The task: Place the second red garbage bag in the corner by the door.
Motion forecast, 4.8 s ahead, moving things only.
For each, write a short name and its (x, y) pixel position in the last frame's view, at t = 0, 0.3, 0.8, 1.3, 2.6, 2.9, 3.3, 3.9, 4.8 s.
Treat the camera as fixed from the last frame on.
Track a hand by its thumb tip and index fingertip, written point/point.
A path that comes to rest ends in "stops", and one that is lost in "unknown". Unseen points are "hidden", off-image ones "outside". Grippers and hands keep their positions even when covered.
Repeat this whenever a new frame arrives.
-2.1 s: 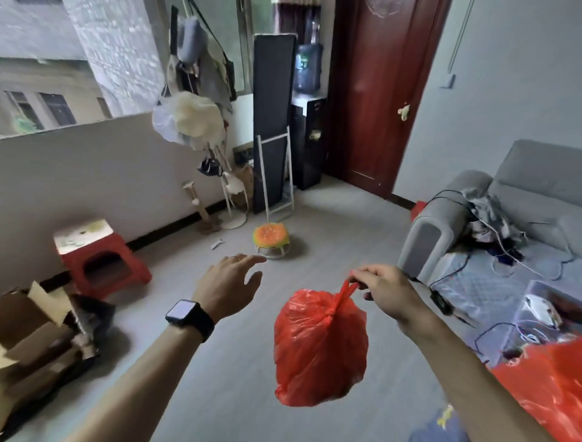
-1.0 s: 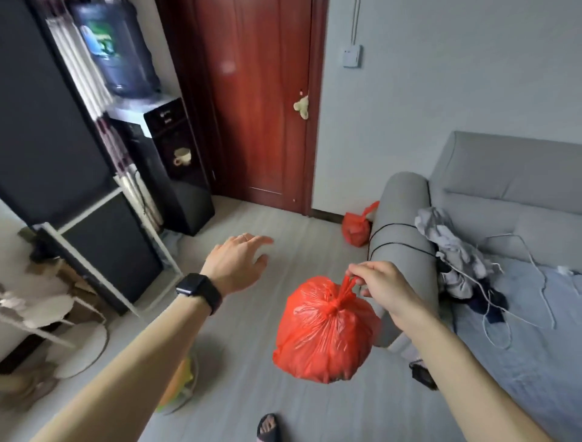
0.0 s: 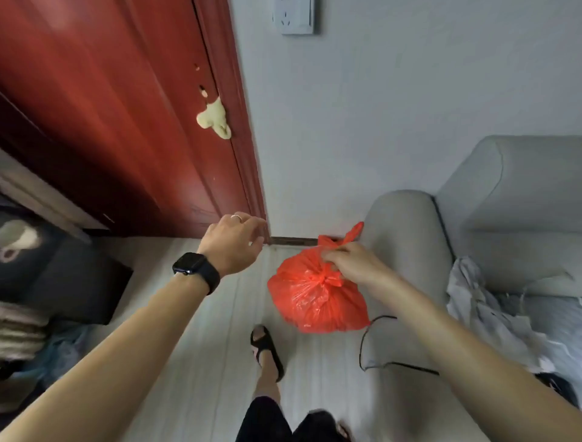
knotted red garbage bag: (316, 292) (289, 237) (285, 234) (290, 232) (311, 287) hidden hidden hidden hidden
left hand: (260, 236)/(266, 222) (243, 163)/(255, 146) (254, 163)/(269, 144) (253, 186)/(266, 172) outside unknown
right hand: (320, 252)/(328, 264) (300, 225)/(300, 225) (291, 217)/(292, 221) (294, 222)/(293, 227) outside unknown

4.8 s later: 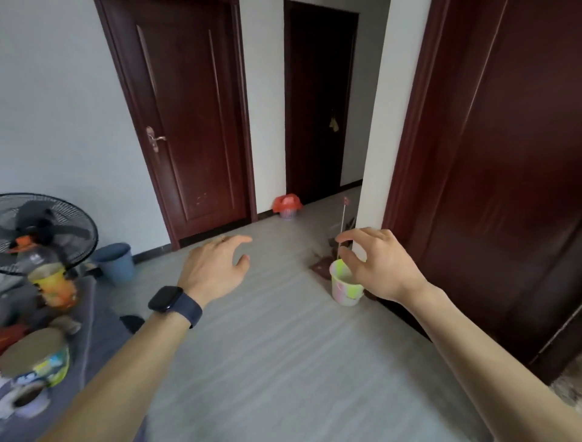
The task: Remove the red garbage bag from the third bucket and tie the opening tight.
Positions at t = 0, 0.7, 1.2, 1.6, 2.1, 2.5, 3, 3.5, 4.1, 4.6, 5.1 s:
left hand: (246, 256)/(251, 238) (262, 162)/(263, 157) (250, 150)/(250, 147) (254, 148)/(255, 148) (263, 150)/(263, 151) (272, 166)/(273, 168) (280, 193)/(279, 196) (278, 201)/(278, 202) (274, 197)/(271, 201) stops
right hand: (343, 252)/(336, 243) (310, 161)/(308, 158) (283, 144)/(281, 142) (280, 141)/(280, 144) (285, 149)/(285, 149) (289, 161)/(290, 162) (286, 196)/(289, 200) (293, 199)/(295, 206) (290, 200)/(292, 202) (291, 193)/(294, 193) (281, 193)/(280, 192)

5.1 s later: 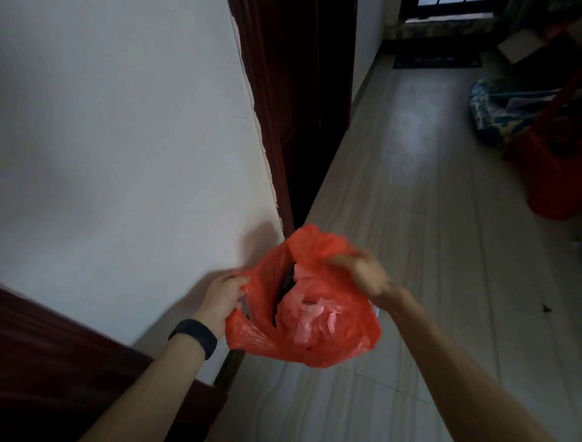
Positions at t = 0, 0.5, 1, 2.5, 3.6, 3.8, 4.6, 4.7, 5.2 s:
red garbage bag with pink waste inside: (305, 303) (299, 278) (300, 303) (322, 287) (464, 362) (475, 381) (540, 386) (525, 376) (501, 385)
left hand: (250, 278)/(254, 281) (242, 233)/(242, 232) (278, 225)/(279, 214) (274, 309)/(257, 290) (515, 345)/(534, 327) (509, 342)/(511, 335) (501, 251)/(529, 259) (512, 246)/(534, 266) outside
right hand: (322, 259)/(317, 258) (356, 207)/(347, 225) (268, 292)/(273, 272) (350, 278)/(361, 278) (516, 334)/(528, 344) outside outside outside outside

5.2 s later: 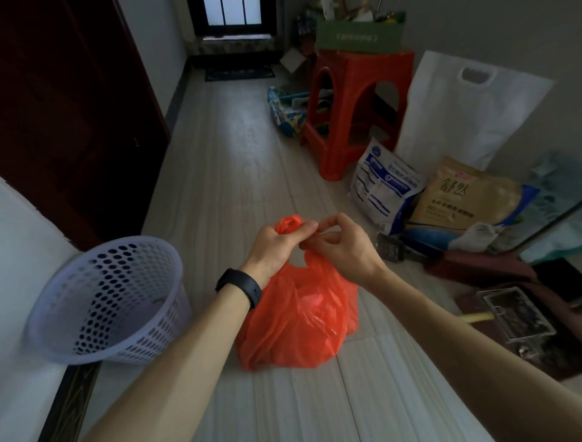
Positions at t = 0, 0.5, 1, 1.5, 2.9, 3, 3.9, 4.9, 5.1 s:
red garbage bag with pink waste inside: (298, 312) (293, 310) (299, 337) (284, 351) (313, 320) (315, 329) (307, 345) (319, 309) (298, 311)
left hand: (314, 225)/(311, 232) (273, 210)/(285, 220) (284, 211)/(295, 225) (260, 215)/(273, 228) (321, 296)/(310, 279) (318, 297)/(316, 287) (303, 294)/(305, 291) (293, 231)/(309, 251) (280, 227)/(299, 242)
right hand: (308, 235)/(322, 230) (322, 257)/(326, 273) (277, 312)/(281, 302) (255, 314)/(263, 309) (366, 241)/(365, 254) (362, 235)/(353, 257) (309, 271)/(314, 280) (354, 260)/(347, 264) (335, 258)/(328, 275)

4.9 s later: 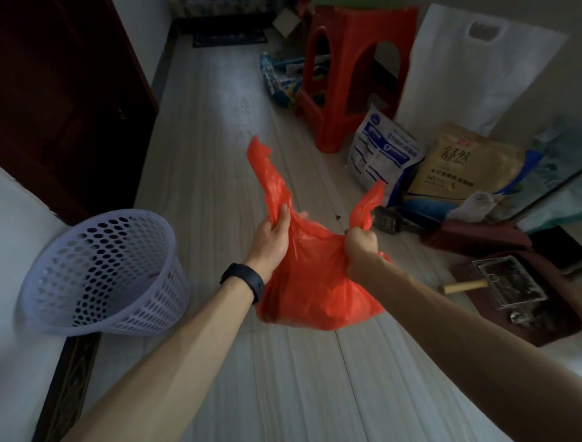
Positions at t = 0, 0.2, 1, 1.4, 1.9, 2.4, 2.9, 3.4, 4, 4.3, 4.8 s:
red garbage bag with pink waste inside: (316, 278) (294, 280) (310, 294) (298, 287) (314, 297) (295, 302) (299, 301) (301, 293) (300, 284) (292, 254) (282, 288)
left hand: (288, 198)/(305, 219) (274, 195)/(295, 211) (311, 213)/(311, 236) (314, 239)/(310, 242) (318, 249)/(318, 256) (293, 240)/(293, 252) (312, 226)/(316, 251) (308, 219)/(312, 226) (288, 223)/(296, 218) (234, 224)/(239, 220) (255, 227)/(245, 219)
right hand: (351, 229)/(344, 233) (331, 227)/(324, 245) (324, 231)/(312, 240) (309, 215)/(306, 251) (320, 218)/(316, 238) (306, 253)/(327, 246) (320, 230)/(334, 239) (307, 231)/(319, 241) (313, 231)/(329, 258) (348, 230)/(361, 253) (346, 249)/(344, 262)

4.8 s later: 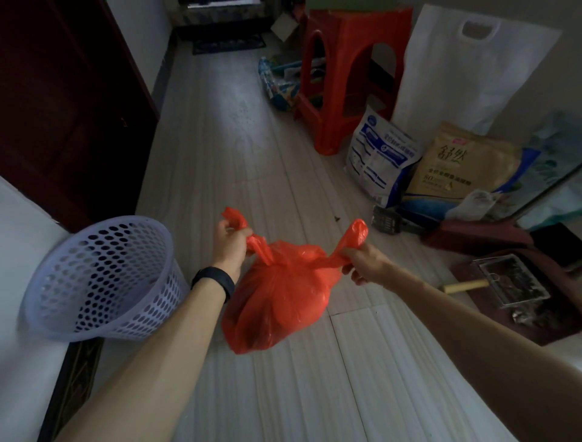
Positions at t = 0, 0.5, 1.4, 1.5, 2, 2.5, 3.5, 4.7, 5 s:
red garbage bag with pink waste inside: (280, 292) (288, 296) (304, 278) (308, 267) (311, 259) (303, 282) (303, 288) (300, 294) (304, 288)
left hand: (252, 231)/(241, 224) (312, 227)/(306, 233) (296, 213)/(300, 232) (293, 204)/(305, 213) (278, 194)/(289, 211) (313, 215)/(311, 222) (324, 244)/(320, 237) (300, 234)/(304, 242) (307, 229)/(310, 230)
right hand: (343, 252)/(341, 264) (304, 252)/(308, 257) (322, 208)/(309, 219) (326, 204)/(310, 214) (338, 208)/(331, 217) (312, 223)/(308, 237) (321, 222)/(320, 233) (307, 239)/(312, 229) (312, 225)/(316, 220)

